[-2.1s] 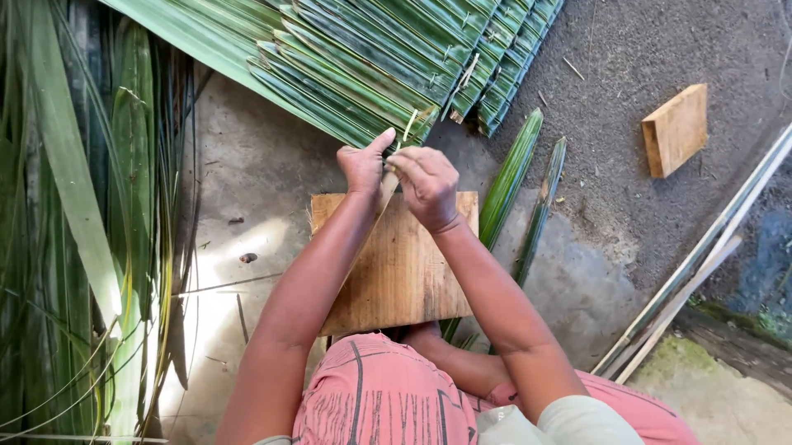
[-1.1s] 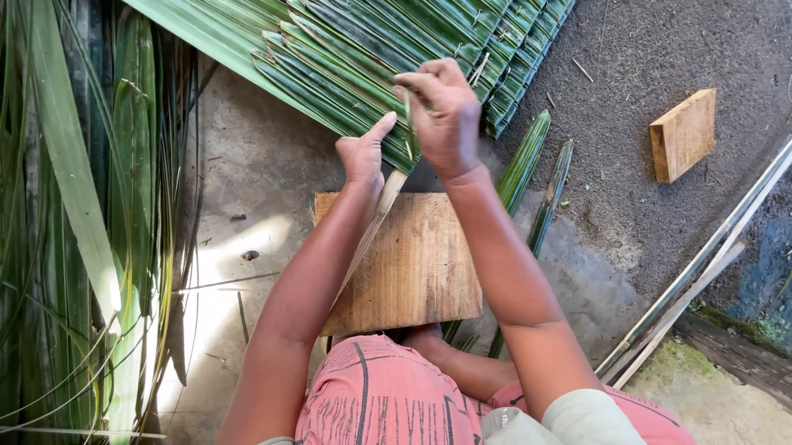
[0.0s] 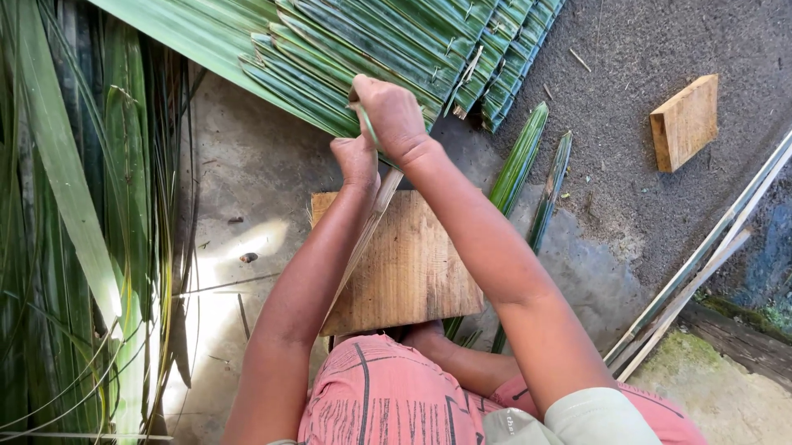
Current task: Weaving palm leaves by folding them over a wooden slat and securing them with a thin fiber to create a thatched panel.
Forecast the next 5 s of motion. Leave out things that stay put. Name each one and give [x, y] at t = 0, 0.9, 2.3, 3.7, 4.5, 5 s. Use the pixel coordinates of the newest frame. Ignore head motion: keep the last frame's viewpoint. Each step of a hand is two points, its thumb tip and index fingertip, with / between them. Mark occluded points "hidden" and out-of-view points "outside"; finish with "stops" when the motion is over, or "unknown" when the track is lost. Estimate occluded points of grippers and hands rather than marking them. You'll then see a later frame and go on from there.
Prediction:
thatched palm panel on wooden slat: [353, 62] [372, 69] outside [646, 194] [629, 84] [591, 183]
thin stitching fiber: [368, 124] [407, 138] hidden hidden hidden hidden
left hand: [376, 119]/[361, 149] [412, 127]/[399, 133] [410, 219]/[416, 216] [587, 267]/[559, 251] [442, 176]/[404, 174] [385, 236]/[547, 188]
right hand: [354, 106]/[359, 100] [410, 170]/[412, 200] [433, 169]/[434, 152] [542, 258]/[541, 242] [612, 223]/[675, 224] [556, 257]/[621, 244]

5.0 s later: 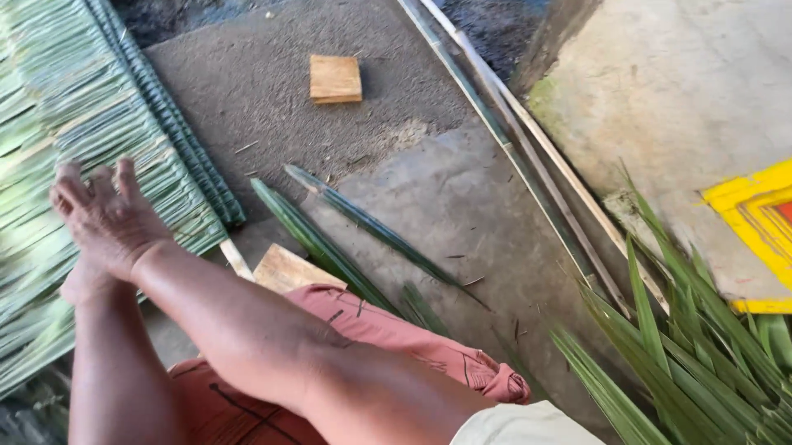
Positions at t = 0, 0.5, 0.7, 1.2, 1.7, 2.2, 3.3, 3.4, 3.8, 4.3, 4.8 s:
thatched palm panel on wooden slat: [80, 161] [38, 140] [43, 123] [8, 120] [49, 182] [49, 182] [103, 211] [116, 218] [156, 229] stops
bright green palm leaf: [319, 245] [319, 245] [319, 245] [319, 245] [319, 245] [319, 245] [199, 118] [111, 238] [221, 230] [224, 226] [226, 226]
left hand: [110, 273]/[97, 179] [180, 256]/[175, 255] [210, 247]/[194, 251] [210, 224]/[199, 225] [111, 218]/[77, 184] [90, 217]/[88, 208] [186, 234]/[192, 226] [212, 248]/[222, 253] [194, 243]/[211, 242] [199, 236]/[206, 240] [198, 236]/[207, 241]
right hand: [117, 190]/[95, 159] [154, 200]/[141, 182] [181, 188]/[172, 178] [200, 167]/[193, 158] [240, 135]/[221, 130] [311, 192]/[319, 197] [229, 124]/[220, 119] [219, 181]/[217, 182] [239, 225]/[247, 221] [245, 217]/[245, 212] [247, 217]/[247, 212]

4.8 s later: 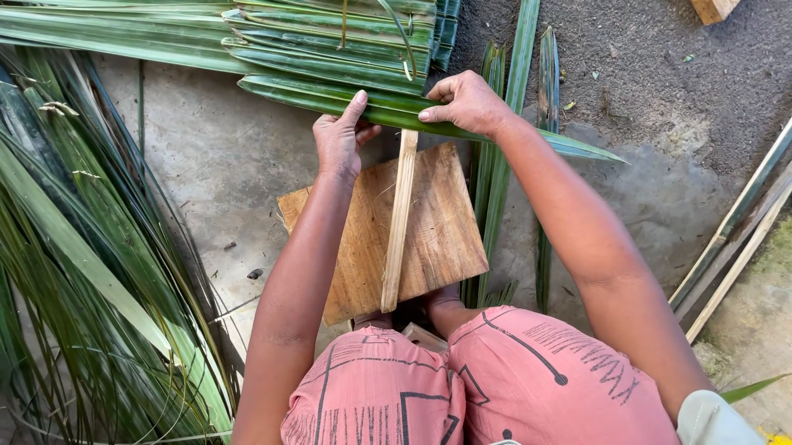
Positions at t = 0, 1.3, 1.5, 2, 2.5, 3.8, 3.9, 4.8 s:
bright green palm leaf: [398, 111] [395, 111] [394, 110] [371, 110] [320, 99] [329, 111] stops
left hand: [359, 97]/[360, 104] [393, 102]/[387, 114] [392, 102]/[386, 117] [348, 96]/[373, 118] [246, 89]/[264, 92] [374, 104]/[376, 108] [374, 104]/[376, 106] [383, 104]/[385, 108]
right hand: [426, 120]/[426, 105] [405, 110]/[413, 117] [403, 107]/[407, 113] [399, 106]/[402, 108] [398, 105]/[402, 106] [424, 130]/[422, 71] [424, 129]/[423, 72] [427, 91]/[426, 86]

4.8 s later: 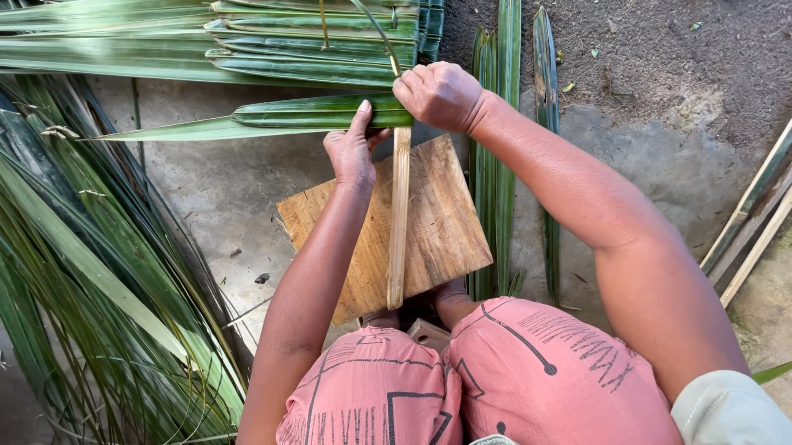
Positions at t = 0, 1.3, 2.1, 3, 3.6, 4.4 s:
bright green palm leaf: [309, 115] [305, 103] [303, 83] [301, 93] stops
dark blemished palm leaf: [546, 105] [546, 105] [546, 105] [553, 164] [566, 93] [366, 132]
left hand: [362, 105]/[366, 109] [359, 89]/[355, 97] [354, 74]/[355, 76] [304, 104]/[316, 115] [364, 151]/[363, 149] [328, 123]/[329, 139]
right hand: [403, 88]/[402, 83] [404, 109]/[403, 136] [514, 67]/[511, 67] [538, 154]/[557, 144] [581, 123]/[595, 105] [411, 138]/[412, 127]

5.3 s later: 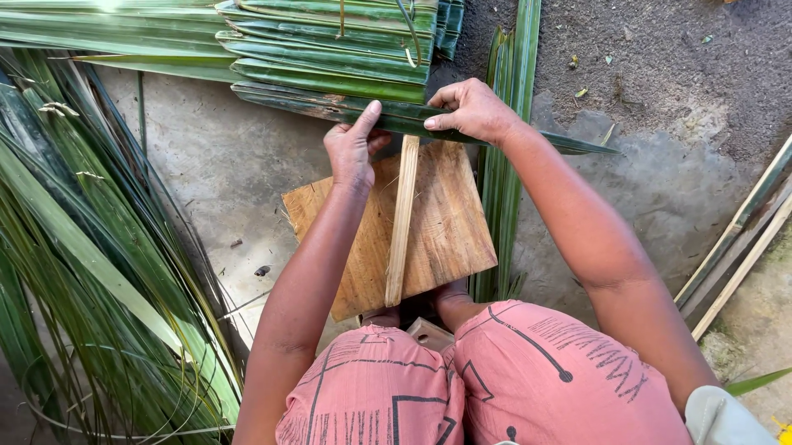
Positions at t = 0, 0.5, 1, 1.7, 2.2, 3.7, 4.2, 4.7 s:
dark blemished palm leaf: [402, 119] [407, 118] [411, 118] [393, 113] [360, 109] [323, 120] [324, 114] [320, 106]
left hand: [371, 108]/[366, 117] [384, 111]/[384, 118] [389, 105]/[382, 118] [382, 101]/[380, 117] [337, 113]/[348, 116] [382, 108]/[377, 119] [385, 103]/[387, 112] [385, 98]/[384, 104]
right hand: [432, 127]/[426, 114] [433, 126]/[429, 112] [436, 133]/[436, 122] [397, 112]/[406, 117] [402, 112]/[408, 112] [427, 131]/[427, 108] [434, 129]/[427, 83] [435, 126]/[424, 85]

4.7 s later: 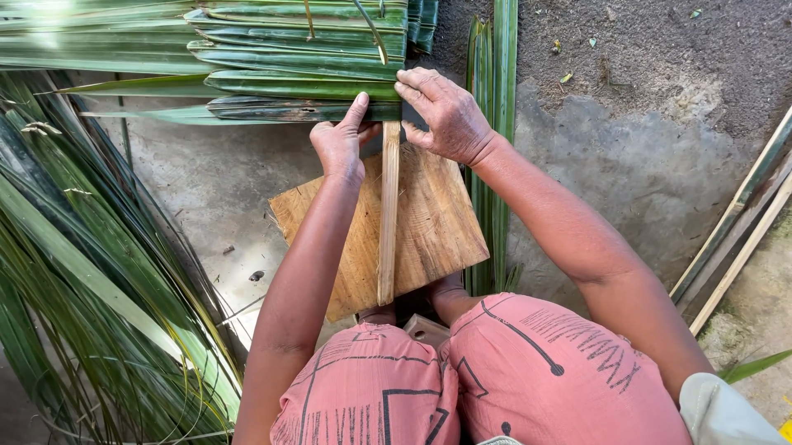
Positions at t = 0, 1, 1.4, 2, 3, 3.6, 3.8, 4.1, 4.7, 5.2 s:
thatched palm panel on wooden slat: [291, 52] [290, 62] [290, 69] [293, 73] [287, 74] [289, 71] [288, 69] [290, 67] [289, 68] [276, 52]
thin stitching fiber: [371, 27] [371, 27] [356, 30] [397, 30] [406, 69] [385, 59] [386, 60] [382, 77] [370, 100] [359, 27]
dark blemished palm leaf: [291, 110] [285, 109] [283, 110] [280, 105] [271, 104] [273, 102] [271, 101] [273, 99] [273, 99] [265, 98]
left hand: [360, 98]/[360, 104] [359, 93]/[358, 99] [357, 93]/[357, 97] [352, 90]/[355, 100] [340, 89]/[345, 98] [342, 88]/[349, 88] stops
right hand: [410, 123]/[396, 82] [380, 96]/[395, 104] [311, 38]/[313, 24] [357, 3]/[354, 6] [372, 50]/[372, 48] [360, 52]/[357, 48] [359, 53]/[356, 50] [359, 56]/[358, 51] [361, 57]/[361, 56] [382, 46]/[377, 39]

